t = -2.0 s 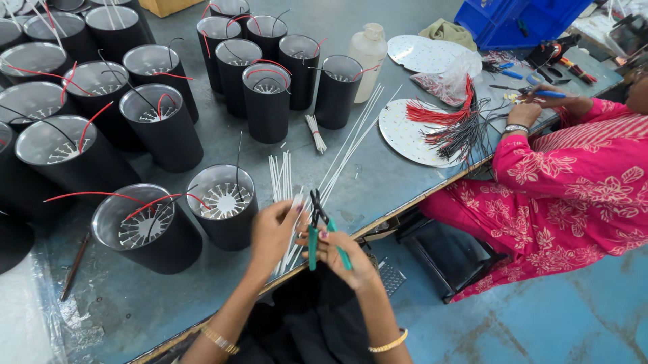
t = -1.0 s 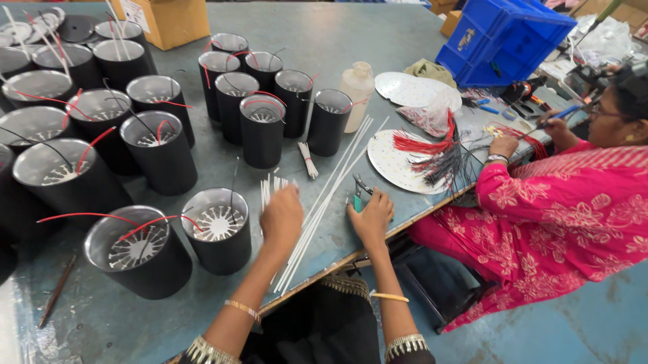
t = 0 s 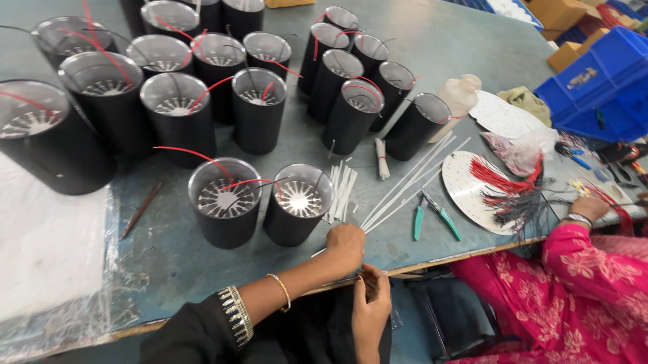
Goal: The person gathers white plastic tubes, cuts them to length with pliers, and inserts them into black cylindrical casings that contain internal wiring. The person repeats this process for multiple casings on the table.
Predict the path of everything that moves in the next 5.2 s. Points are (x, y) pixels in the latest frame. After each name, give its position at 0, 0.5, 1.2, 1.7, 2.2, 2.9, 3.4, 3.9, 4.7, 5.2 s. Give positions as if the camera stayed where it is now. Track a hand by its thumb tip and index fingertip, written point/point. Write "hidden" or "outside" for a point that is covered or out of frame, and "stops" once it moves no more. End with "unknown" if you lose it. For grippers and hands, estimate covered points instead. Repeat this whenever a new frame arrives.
bundle of long white tubes: (397, 194) (386, 206) (400, 208) (406, 211) (424, 205) (438, 201) (438, 192) (401, 211) (415, 208) (431, 203)
left hand: (360, 253)/(354, 245) (366, 244)/(350, 244) (365, 238)/(357, 247) (371, 235)/(379, 242) (391, 219)/(393, 231) (394, 233)/(402, 229) (390, 226)/(398, 224) (358, 271)/(365, 274) (375, 265)/(381, 265) (378, 264)/(384, 265)
right hand: (360, 278)/(365, 266) (362, 253)/(350, 254) (362, 251)/(355, 250) (361, 256)/(356, 255) (380, 237)/(375, 238) (378, 242)/(380, 239) (378, 244)/(376, 238) (392, 220)/(377, 224) (338, 323)/(393, 261) (346, 299)/(395, 250)

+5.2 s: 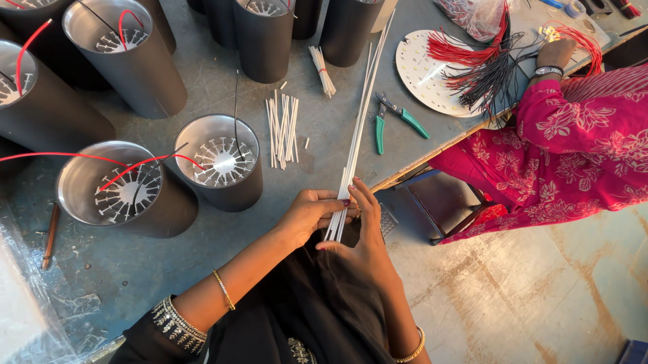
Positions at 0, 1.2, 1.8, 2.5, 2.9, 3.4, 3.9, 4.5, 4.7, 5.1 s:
bundle of long white tubes: (356, 142) (345, 132) (340, 133) (342, 125) (345, 125) (349, 130) (349, 123) (345, 125) (344, 125) (336, 127)
left hand: (343, 202)/(351, 199) (330, 200)/(337, 201) (327, 202)/(335, 200) (320, 194)/(327, 194) (321, 196)/(329, 194) (325, 199)/(333, 194) (326, 200)/(331, 199) (326, 201)/(330, 202) (326, 192)/(331, 192) (322, 186)/(330, 186)
right hand: (316, 252)/(353, 187) (311, 247)/(351, 186) (308, 236)/(339, 191) (246, 236)/(244, 218) (267, 267)/(262, 260) (340, 218)/(318, 224) (327, 215)/(313, 222) (319, 216)/(309, 222) (314, 220)/(305, 227) (304, 233)/(296, 240)

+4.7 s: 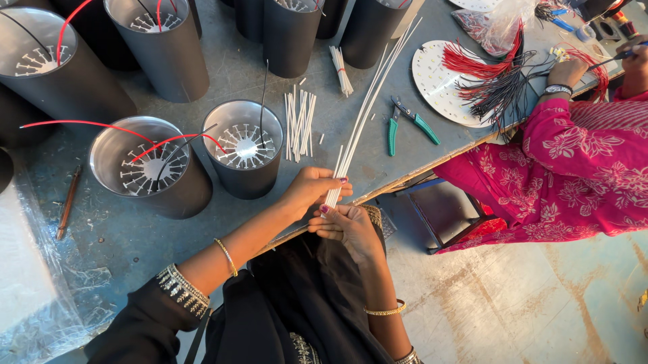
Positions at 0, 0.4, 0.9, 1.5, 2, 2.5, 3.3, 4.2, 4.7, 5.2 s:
green-handled cutting pliers: (404, 118) (404, 118) (404, 118) (404, 118) (407, 123) (421, 163) (355, 208) (346, 200) stops
bundle of long white tubes: (364, 116) (356, 118) (350, 127) (351, 140) (352, 143) (348, 139) (339, 131) (324, 129) (322, 128) (318, 131)
left hand: (341, 180)/(346, 182) (337, 175)/(344, 177) (338, 173)/(342, 178) (338, 184)/(342, 189) (334, 184)/(338, 188) (329, 183)/(334, 188) (311, 179)/(316, 187) (299, 172)/(310, 182) stops
right hand: (328, 207)/(318, 213) (317, 218)/(309, 225) (317, 224)/(309, 232) (404, 153)/(441, 138) (388, 151)/(432, 129) (408, 182)/(442, 162) (351, 208)/(334, 209) (330, 209)/(319, 194) (330, 204)/(330, 201) (324, 203)/(316, 193)

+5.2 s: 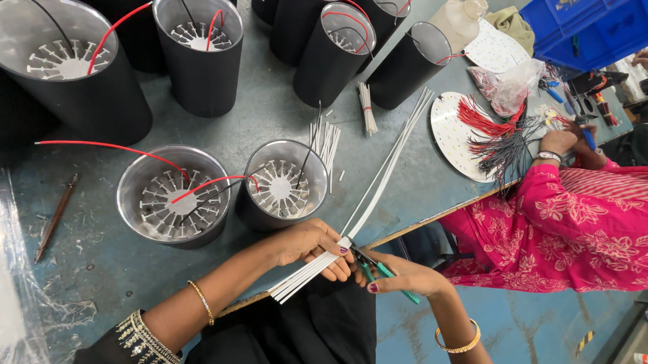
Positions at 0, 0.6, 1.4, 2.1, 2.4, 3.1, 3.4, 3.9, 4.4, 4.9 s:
green-handled cutting pliers: (375, 268) (376, 268) (375, 271) (372, 272) (370, 274) (405, 299) (404, 295) (405, 303) stops
bundle of long white tubes: (367, 202) (365, 201) (364, 201) (363, 200) (364, 201) (399, 233) (408, 234) (409, 232) (415, 233) (417, 234)
left hand: (343, 249)/(349, 260) (343, 248)/(349, 258) (343, 252)/(349, 262) (343, 253)/(349, 264) (342, 258)/(346, 270) (368, 277)/(375, 282) (371, 276)/(377, 281) (369, 272)/(378, 277) (373, 286)/(379, 291) (373, 292)/(378, 297)
right hand: (369, 290)/(351, 267) (371, 281)/(369, 281) (367, 294)/(356, 275) (367, 291)/(360, 283) (364, 293)/(350, 271) (401, 314)/(382, 305) (401, 307)/(391, 305) (406, 314)/(386, 308) (413, 331)/(384, 307) (402, 329)/(384, 299)

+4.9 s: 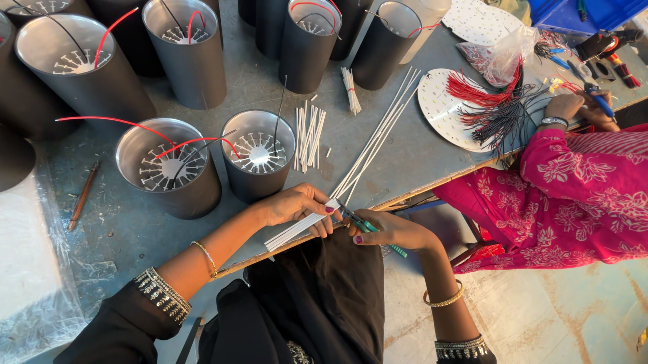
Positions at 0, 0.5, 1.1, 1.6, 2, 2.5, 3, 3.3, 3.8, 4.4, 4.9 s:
green-handled cutting pliers: (362, 224) (362, 229) (360, 230) (361, 229) (360, 228) (358, 227) (357, 225) (358, 229) (356, 223) (395, 237) (428, 141)
bundle of long white tubes: (364, 157) (364, 157) (365, 154) (367, 154) (370, 149) (371, 146) (373, 143) (371, 143) (366, 142) (362, 138) (362, 138)
bunch of short white tubes: hidden hidden hidden hidden hidden hidden hidden hidden hidden (289, 216) (310, 112)
left hand: (329, 210)/(337, 219) (327, 220)/(334, 227) (327, 215)/(336, 222) (327, 217)/(336, 224) (328, 214)/(335, 224) (326, 214)/(332, 223) (326, 213)/(334, 223) (325, 215)/(333, 226) (320, 208)/(326, 219) (322, 192)/(334, 195) (334, 119)/(329, 122)
right hand: (357, 241)/(347, 225) (354, 245)/(347, 229) (355, 238)/(341, 232) (352, 249)/(347, 229) (350, 256)/(347, 225) (349, 254)/(350, 224) (354, 245)/(341, 229) (347, 253)/(346, 229) (347, 237)/(343, 226) (407, 253)/(363, 225) (423, 141)/(449, 129)

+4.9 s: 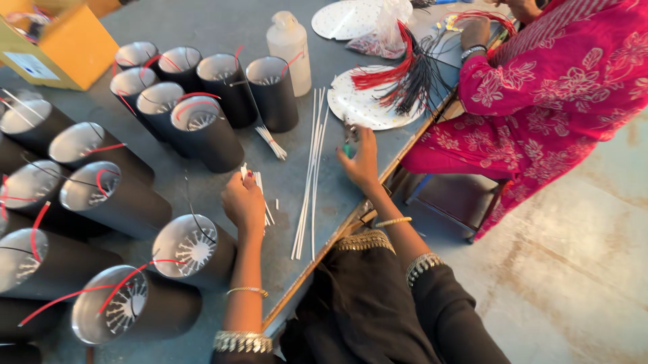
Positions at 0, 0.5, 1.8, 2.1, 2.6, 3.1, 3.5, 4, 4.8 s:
bunch of short white tubes: (246, 177) (251, 200) stops
single short white tube: hidden hidden (198, 141) (177, 133) (143, 143) (147, 145) (155, 145) (160, 169) (140, 228)
black lead wire: (190, 202) (190, 202) (188, 196) (172, 192) (161, 199) (158, 200) (162, 200) (158, 209) hidden
left hand: (248, 177)/(249, 181) (284, 169)/(288, 168) (172, 191)/(156, 187) (153, 208)/(155, 200) (132, 214)/(136, 204) (127, 217)/(131, 204) (130, 217)/(135, 206) (131, 228)/(128, 215) (131, 261)/(124, 244)
right hand: (336, 147)/(350, 125) (339, 158)/(348, 132) (196, 167)/(195, 171) (168, 163)/(162, 156) (134, 178)/(133, 171) (137, 178)/(137, 172) (143, 178)/(145, 172) (151, 199)/(148, 197) (149, 245)/(145, 241)

